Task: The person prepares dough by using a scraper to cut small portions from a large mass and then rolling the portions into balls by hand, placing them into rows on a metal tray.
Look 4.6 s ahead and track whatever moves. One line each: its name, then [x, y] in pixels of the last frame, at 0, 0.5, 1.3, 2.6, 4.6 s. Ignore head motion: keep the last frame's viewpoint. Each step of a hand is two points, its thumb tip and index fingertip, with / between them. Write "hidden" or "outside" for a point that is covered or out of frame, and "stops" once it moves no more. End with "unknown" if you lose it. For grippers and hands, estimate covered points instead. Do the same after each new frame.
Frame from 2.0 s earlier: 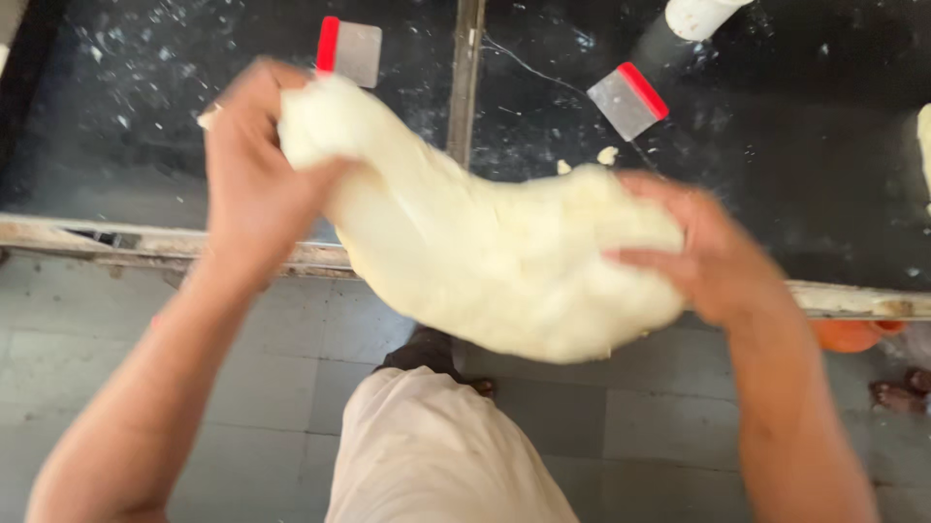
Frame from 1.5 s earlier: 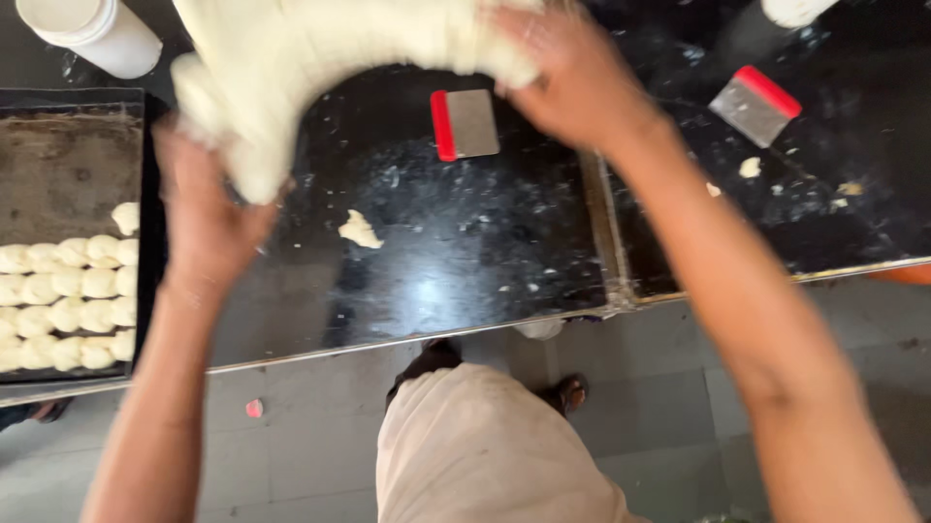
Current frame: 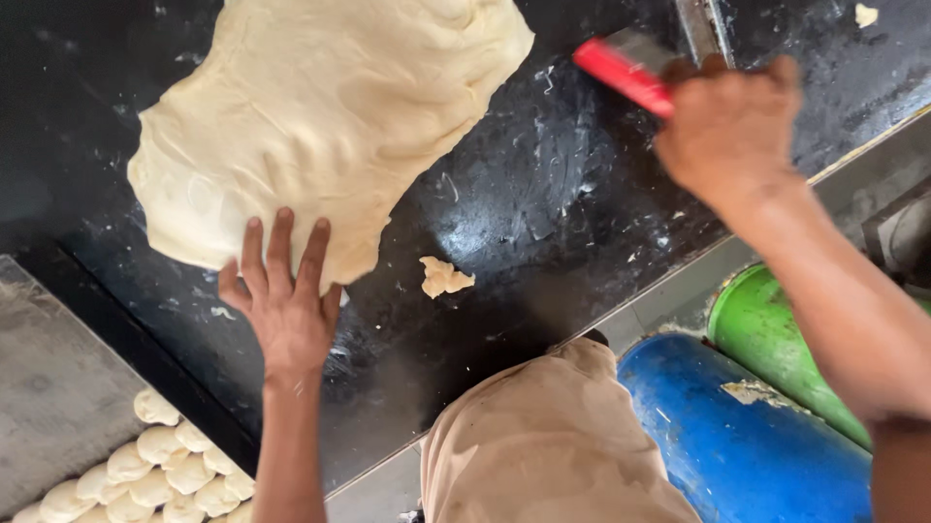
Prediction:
large dough mass: [327, 123] [327, 123] [317, 103] [433, 87] [446, 129]
red-handled dough scraper: [634, 70] [683, 65] [732, 64] stops
left hand: [341, 287]/[325, 227] [370, 338]/[322, 254] [306, 118]/[268, 98] [422, 64]/outside [268, 128]/[199, 68]
right hand: [685, 123]/[685, 88] [708, 123]/[727, 54] [377, 42]/outside [455, 22]/outside [339, 323]/[300, 250]

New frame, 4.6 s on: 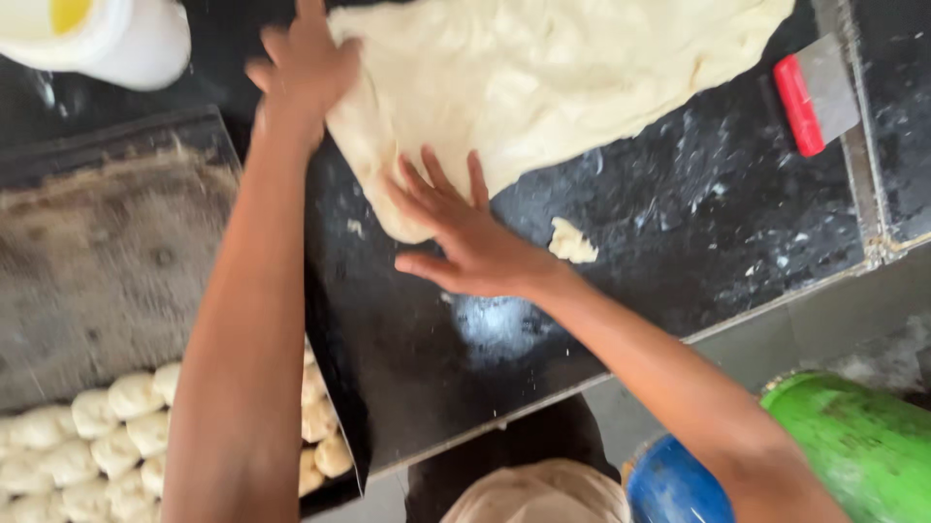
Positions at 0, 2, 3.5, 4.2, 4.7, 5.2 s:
large dough mass: [531, 80] [583, 0] stops
red-handled dough scraper: [816, 94] [816, 94] [836, 23] outside outside outside
ragged dough scrap: [570, 243] [570, 243] [570, 243] [495, 116] [380, 95] [352, 116]
left hand: [355, 41]/outside [495, 186]/[493, 132] [434, 238]/[420, 193] [533, 179]/[511, 132] [434, 142]/[392, 97] unknown
right hand: [399, 242]/[382, 159] [542, 209]/[548, 122] [791, 102]/[867, 4] outside outside outside

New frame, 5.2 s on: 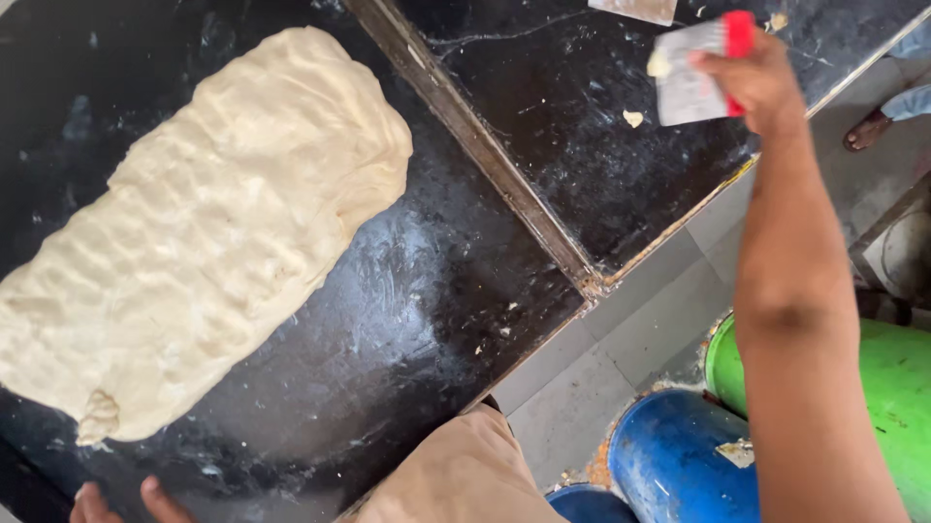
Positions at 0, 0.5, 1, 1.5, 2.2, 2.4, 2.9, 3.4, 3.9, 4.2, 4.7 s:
red-handled dough scraper: [701, 70] [305, 143] [166, 345] [150, 391] [131, 445] [126, 459] outside outside outside [6, 335] [68, 289]
small dough scrap: [659, 62] [316, 120] hidden hidden hidden hidden hidden hidden hidden hidden hidden
dough strip: hidden hidden hidden hidden [7, 460] [7, 460] [7, 460] outside [209, 429] [195, 429] [189, 433]
right hand: [693, 62]/[701, 43] [306, 107]/[309, 87] [216, 312]/[188, 306] unknown

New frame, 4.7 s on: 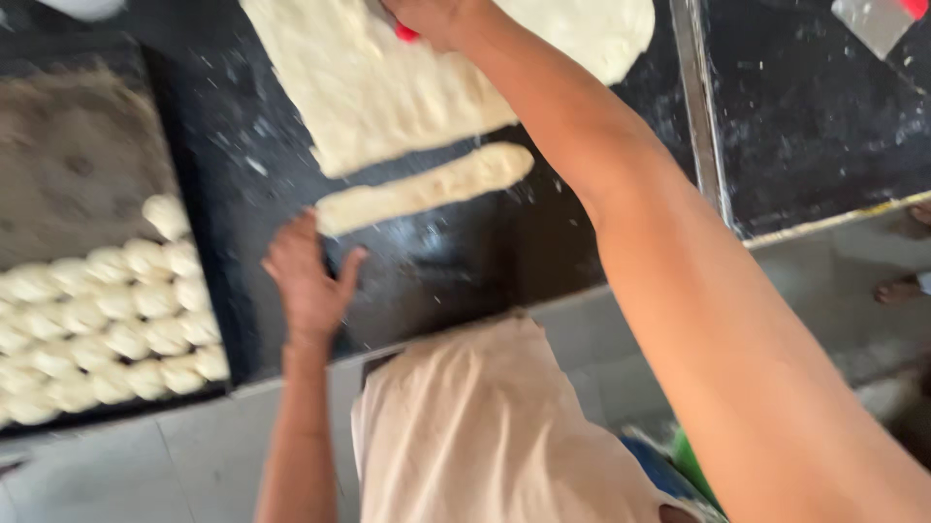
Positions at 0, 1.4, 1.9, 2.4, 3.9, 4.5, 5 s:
red-handled dough scraper: [396, 17] [566, 108] [615, 46] [597, 50] stops
small dough portion: hidden [374, 233] [522, 176] [418, 166] [416, 219] [240, 268] [214, 255]
left hand: [367, 257]/[315, 217] [384, 256]/[352, 227] [504, 198]/[505, 180] [417, 177]/[413, 143] [418, 247]/[415, 208] [211, 322]/[209, 261] [167, 277]/[147, 243]
right hand: [414, 17]/outside [569, 89]/[582, 33] [610, 81]/[627, 27] [490, 124]/[481, 98] [435, 233]/[419, 201] [197, 314]/[165, 239] [256, 320]/[247, 301]

